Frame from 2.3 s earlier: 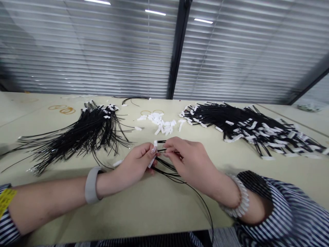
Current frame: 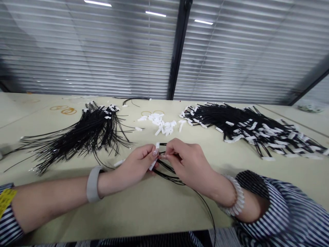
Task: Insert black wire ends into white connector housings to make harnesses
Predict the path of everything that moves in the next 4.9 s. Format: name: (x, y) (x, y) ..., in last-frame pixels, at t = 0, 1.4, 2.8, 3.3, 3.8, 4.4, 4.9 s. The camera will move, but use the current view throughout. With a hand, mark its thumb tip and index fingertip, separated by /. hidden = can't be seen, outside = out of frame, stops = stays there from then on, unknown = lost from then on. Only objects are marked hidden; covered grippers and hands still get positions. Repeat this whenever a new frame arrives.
black wire harness with white connectors: (164, 166) (164, 166) (162, 160) (163, 163) (160, 145) (156, 137) (159, 139)
left hand: (161, 150)/(160, 161) (158, 150)/(156, 161) (160, 147)/(158, 158) (161, 151)/(156, 162) (149, 138)/(151, 146) (141, 136)/(144, 141) (146, 139)/(150, 144)
right hand: (171, 153)/(169, 156) (169, 155)/(167, 154) (169, 152)/(169, 152) (171, 153)/(168, 154) (160, 170)/(170, 164) (185, 138)/(187, 136) (222, 105)/(219, 99)

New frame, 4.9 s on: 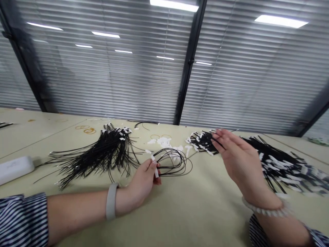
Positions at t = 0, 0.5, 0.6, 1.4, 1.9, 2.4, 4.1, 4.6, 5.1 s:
black wire harness with white connectors: (170, 163) (174, 183) (174, 184) (174, 188) (174, 188) (176, 188) (259, 125) (267, 143) hidden
black wire bundle with white connector: hidden hidden hidden hidden hidden hidden (118, 140) (133, 141) (199, 145)
left hand: (157, 162)/(160, 167) (167, 170)/(165, 182) (166, 170)/(165, 182) (167, 171)/(166, 183) (167, 173)/(166, 185) (168, 174)/(166, 188) (125, 142)/(121, 139) unknown
right hand: (223, 138)/(221, 131) (179, 175)/(174, 175) (177, 176)/(173, 178) (178, 176)/(184, 188) (177, 176)/(186, 190) (178, 176)/(186, 191) (271, 133)/(273, 129) (265, 148)/(265, 139) (163, 159)/(154, 124)

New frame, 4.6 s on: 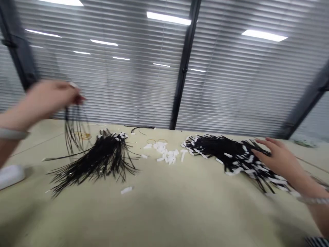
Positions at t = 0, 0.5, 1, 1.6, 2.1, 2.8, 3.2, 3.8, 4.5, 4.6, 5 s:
black wire bundle with white connector: (129, 146) (185, 148) (184, 171) (186, 182) (177, 182) (180, 191) (169, 193) (174, 193) (180, 193) stops
white connector housing: hidden hidden hidden hidden (161, 151) (161, 170) (159, 174) (163, 175) (162, 178) (162, 174) (161, 172)
right hand: (254, 150)/(254, 143) (155, 160)/(148, 129) (183, 175)/(179, 177) (178, 163)/(176, 162) (161, 154)/(158, 155) (159, 170)/(161, 169) (162, 177)/(152, 173) (161, 179)/(160, 178) (160, 180)/(155, 182) (160, 179)/(158, 178) (160, 177)/(161, 173)

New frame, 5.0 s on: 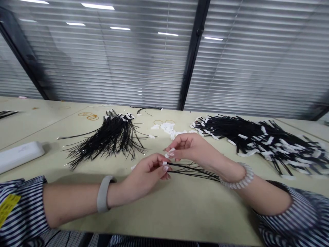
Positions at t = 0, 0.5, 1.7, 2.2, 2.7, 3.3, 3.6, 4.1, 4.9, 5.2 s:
black wire bundle with white connector: (190, 171) (179, 170) (179, 175) (178, 179) (177, 174) (203, 177) (192, 177) (192, 177) (186, 182) (187, 183)
white connector housing: (170, 152) (165, 160) (167, 172) (166, 177) (167, 164) (165, 156) (164, 155) (165, 155) (166, 162) (167, 162)
left hand: (170, 166)/(169, 168) (169, 165)/(167, 169) (167, 173)/(170, 176) (167, 175)/(172, 179) (169, 171)/(164, 177) (169, 163)/(163, 169) (169, 163)/(163, 169) (169, 164)/(164, 169) (174, 171)/(167, 177) (174, 171)/(167, 178)
right hand: (170, 157)/(170, 153) (174, 158)/(169, 167) (176, 176)/(185, 181) (180, 176)/(185, 187) (184, 168)/(187, 176) (226, 119)/(227, 107) (186, 154)/(183, 158) (186, 156)/(183, 160) (180, 159)/(178, 167) (180, 157)/(178, 163)

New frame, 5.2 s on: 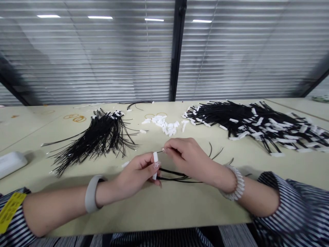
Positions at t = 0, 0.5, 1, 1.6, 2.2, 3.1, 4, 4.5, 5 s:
black wire bundle with white connector: (176, 174) (176, 170) (174, 168) (173, 172) (170, 170) (185, 162) (184, 162) (178, 170) (178, 172)
white connector housing: (155, 156) (156, 153) (153, 151) (153, 152) (153, 151) (147, 146) (151, 149) (154, 153) (156, 156)
left hand: (162, 164)/(157, 172) (162, 157)/(160, 165) (159, 155)/(156, 163) (159, 157)/(155, 166) (159, 156)/(156, 165) (154, 150)/(152, 159) (157, 152)/(155, 162) (160, 158)/(157, 167) (160, 162)/(158, 170)
right hand: (168, 149)/(166, 155) (169, 150)/(168, 156) (169, 156)/(175, 162) (167, 161)/(175, 171) (176, 160)/(176, 167) unknown

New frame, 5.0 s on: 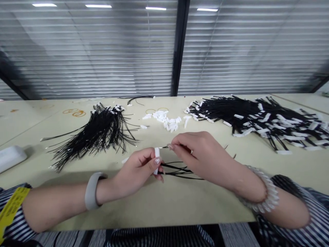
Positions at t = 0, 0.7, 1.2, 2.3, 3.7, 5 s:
black wire bundle with white connector: (180, 169) (179, 174) (187, 164) (183, 160) (175, 163) (178, 163)
white connector housing: (157, 152) (159, 155) (152, 149) (152, 146) (152, 152) (154, 148)
left hand: (161, 159)/(159, 167) (165, 163)/(161, 172) (158, 156)/(159, 162) (157, 152)/(155, 157) (159, 159)/(160, 163) (160, 155)/(159, 161)
right hand: (175, 146)/(176, 153) (171, 148)/(172, 154) (186, 141)/(193, 142) unknown

